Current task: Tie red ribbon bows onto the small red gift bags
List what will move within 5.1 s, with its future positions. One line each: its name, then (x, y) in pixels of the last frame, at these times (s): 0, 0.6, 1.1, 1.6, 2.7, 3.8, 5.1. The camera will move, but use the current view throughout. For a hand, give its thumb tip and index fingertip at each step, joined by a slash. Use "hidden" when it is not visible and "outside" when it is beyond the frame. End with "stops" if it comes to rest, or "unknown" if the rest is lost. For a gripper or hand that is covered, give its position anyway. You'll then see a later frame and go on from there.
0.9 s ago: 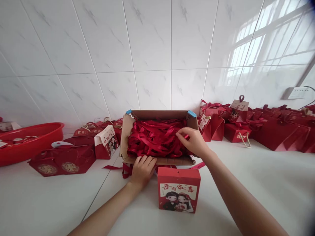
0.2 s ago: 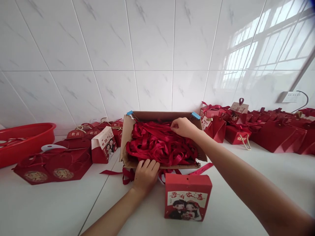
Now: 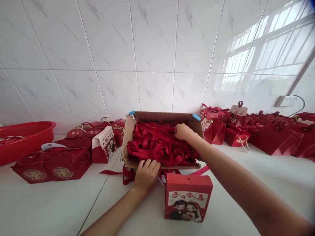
cardboard box of red ribbons: (162, 140) (162, 140) (161, 140) (165, 135) (175, 122) stops
red leather handle strap: hidden (171, 129) (179, 114) (200, 105) (183, 130) (199, 145) (228, 157)
left hand: (157, 166)/(159, 166) (157, 166)/(158, 166) (155, 165)/(157, 164) (160, 142)/(157, 135) (189, 144)/(189, 147) (179, 136)/(187, 138) (200, 141)/(199, 150)
right hand: (171, 133)/(173, 131) (173, 129)/(173, 127) (187, 121)/(185, 120) (211, 111)/(209, 112) (198, 140)/(199, 139) (192, 143)/(197, 137) (202, 152)/(205, 155)

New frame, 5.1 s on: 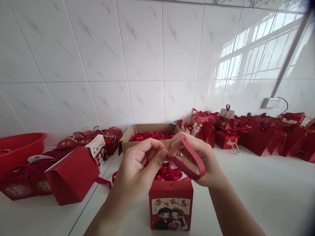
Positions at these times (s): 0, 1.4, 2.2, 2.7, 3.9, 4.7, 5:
red gift bag with couple portrait: (171, 206) (164, 143) (168, 148) (167, 166) (174, 142) (175, 137) (174, 140)
red leather handle strap: (191, 161) (189, 137) (192, 132) (161, 144) (159, 158) (166, 156) (161, 156)
left hand: (169, 147)/(170, 155) (157, 133)/(150, 124) (163, 140)/(166, 139) (160, 147)/(163, 138) (156, 152)/(162, 151) (163, 152)/(166, 148) unknown
right hand: (171, 157)/(170, 159) (171, 139)/(174, 141) (170, 139)/(190, 124) (163, 159)/(167, 148) (171, 153)/(180, 152) (177, 142)/(184, 146) (174, 143)/(180, 149)

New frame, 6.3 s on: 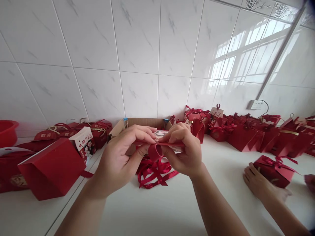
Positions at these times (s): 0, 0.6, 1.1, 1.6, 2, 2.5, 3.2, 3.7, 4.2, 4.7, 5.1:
cardboard box of red ribbons: (143, 125) (143, 125) (143, 125) (143, 125) (142, 139) (143, 140) (143, 138) (143, 141) (144, 141) (144, 140) (140, 127)
red gift bag with couple portrait: (162, 138) (166, 171) (209, 145) (215, 143) stops
red leather handle strap: (155, 152) (172, 138) hidden hidden hidden hidden hidden hidden hidden hidden hidden
red leather handle strap: hidden hidden hidden hidden hidden hidden hidden hidden hidden (130, 134) (143, 133)
left hand: (148, 145)/(156, 147) (146, 138)/(145, 134) (125, 132)/(122, 129) (131, 144)/(130, 143) (126, 151)/(131, 148) (135, 142)/(138, 137) (140, 159)/(137, 159) (137, 139)/(139, 138) (137, 145)/(135, 145) (133, 133)/(135, 132) (141, 136)/(148, 132)
right hand: (163, 143)/(173, 147) (166, 145)/(170, 139) (207, 129)/(211, 128) (166, 135)/(164, 127) (160, 149)/(156, 144) (160, 167)/(157, 167) (153, 151)/(147, 143) (149, 163)/(148, 171) (150, 162)/(143, 163) (151, 160)/(142, 159) (150, 139)/(150, 133)

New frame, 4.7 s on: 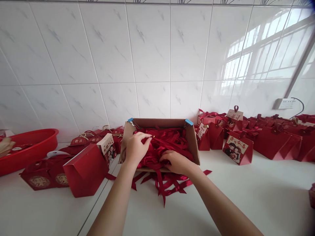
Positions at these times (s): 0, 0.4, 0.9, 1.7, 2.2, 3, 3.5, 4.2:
cardboard box of red ribbons: (160, 144) (159, 133) stops
red leather handle strap: (148, 139) (162, 138) (172, 140) (179, 155) (181, 169) (175, 176) (185, 180) (173, 156)
red wedding gift bag with cream top: (108, 147) (108, 147) (108, 147) (108, 147) (108, 147) (108, 147) (115, 147) (171, 148)
left hand: (150, 138)/(152, 137) (161, 142)/(168, 137) (165, 143)/(169, 135) (178, 150)/(176, 153) (176, 152)/(177, 162) (109, 146)/(100, 141) (108, 142)/(105, 141) (152, 131)/(151, 126)
right hand: (168, 164)/(159, 164) (169, 144)/(169, 138) (181, 135)/(180, 134) (181, 149)/(180, 149) (180, 159)/(180, 163) (180, 164)/(181, 165) (189, 168)/(191, 170) (175, 139)/(174, 140)

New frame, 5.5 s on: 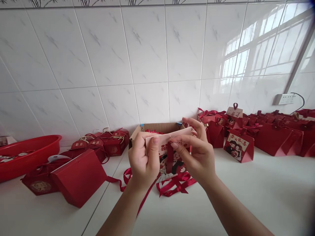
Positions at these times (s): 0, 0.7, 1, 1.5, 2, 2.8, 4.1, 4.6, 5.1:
red leather handle strap: (170, 157) (176, 150) (175, 140) (162, 136) (145, 142) (161, 152) (163, 156) (165, 156) (164, 148)
red wedding gift bag with cream top: (168, 152) (180, 151) (181, 149) (183, 148) (173, 163) (184, 153) (182, 150) (183, 152) (184, 149)
left hand: (156, 138)/(159, 141) (176, 145)/(169, 133) (176, 150)/(162, 126) (152, 139)/(150, 141) (141, 131)/(140, 131) (169, 147)/(173, 142) (169, 149)/(165, 139) (170, 160)/(178, 144) (170, 148)/(175, 143)
right hand: (175, 142)/(172, 143) (180, 135)/(190, 136) (182, 133)/(192, 134) (181, 134)/(192, 135) (168, 157)/(177, 152) (175, 153)/(187, 150) (176, 151)/(186, 153) (176, 151)/(186, 152) (179, 146)/(188, 146)

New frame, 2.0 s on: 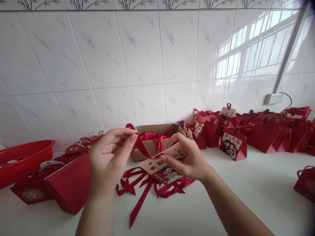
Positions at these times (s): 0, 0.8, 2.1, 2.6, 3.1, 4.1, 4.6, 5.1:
red leather handle strap: (140, 144) (156, 153) (158, 157) (160, 158) (160, 150) (158, 147) (155, 145) (155, 145)
red wedding gift bag with cream top: (166, 164) (177, 154) (175, 151) (176, 153) (177, 151) (175, 162) (171, 166) (170, 181)
left hand: (136, 134)/(135, 134) (163, 148)/(166, 144) (162, 151)/(159, 141) (164, 162)/(172, 145) (164, 150)/(169, 144) (163, 146)/(168, 145) (160, 151)/(161, 143) (164, 145)/(158, 149)
right hand: (162, 159)/(172, 153) (169, 154)/(180, 151) (170, 152)/(179, 154) (170, 152)/(179, 153) (173, 147)/(181, 147) (169, 149)/(182, 153) (168, 153)/(179, 148) (162, 158)/(162, 151)

